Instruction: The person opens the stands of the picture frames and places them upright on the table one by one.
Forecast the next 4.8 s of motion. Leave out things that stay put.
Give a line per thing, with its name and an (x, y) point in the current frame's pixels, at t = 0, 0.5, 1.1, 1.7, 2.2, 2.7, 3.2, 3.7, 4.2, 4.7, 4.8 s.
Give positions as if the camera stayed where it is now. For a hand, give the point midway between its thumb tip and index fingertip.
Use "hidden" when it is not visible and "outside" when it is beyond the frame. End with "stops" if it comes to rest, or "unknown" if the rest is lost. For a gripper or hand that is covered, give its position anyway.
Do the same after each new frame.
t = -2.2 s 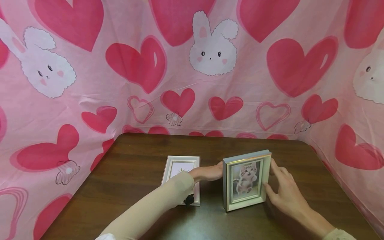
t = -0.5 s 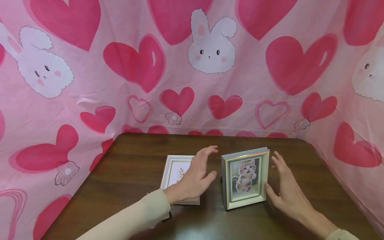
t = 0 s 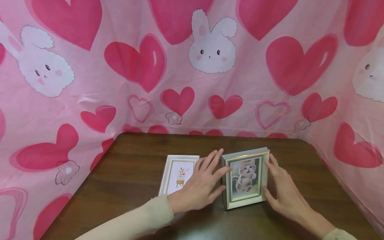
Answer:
silver picture frame with kitten photo: (245, 178) (245, 178) (246, 178) (246, 178) (247, 177) (248, 175) (249, 173) (250, 172) (252, 170) stops
left hand: (230, 180) (230, 180) (230, 179) (230, 179) (231, 176) (232, 174) (232, 170) (232, 167) (234, 165) stops

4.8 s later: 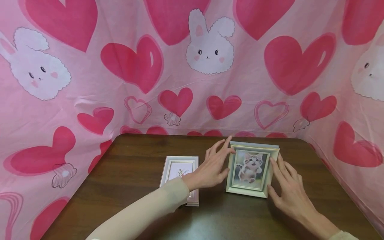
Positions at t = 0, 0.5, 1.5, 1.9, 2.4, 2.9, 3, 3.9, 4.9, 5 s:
left hand: (234, 163) (234, 162) (236, 162) (232, 160) (227, 162) (226, 181) (225, 184) (221, 197) (218, 197) (218, 197)
right hand: (272, 174) (272, 172) (274, 172) (277, 170) (272, 169) (257, 179) (255, 180) (242, 190) (235, 188) (235, 187)

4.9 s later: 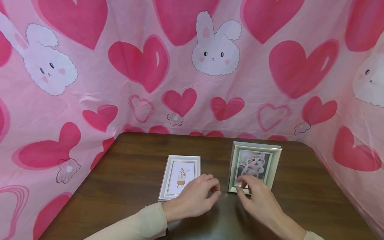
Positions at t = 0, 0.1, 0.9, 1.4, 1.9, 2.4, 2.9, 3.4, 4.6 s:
left hand: (221, 196) (221, 196) (210, 190) (203, 186) (195, 180) (184, 173) (176, 170) (170, 169) (167, 174)
right hand: (238, 188) (237, 187) (228, 184) (221, 182) (215, 178) (209, 177) (204, 177) (200, 177) (196, 175)

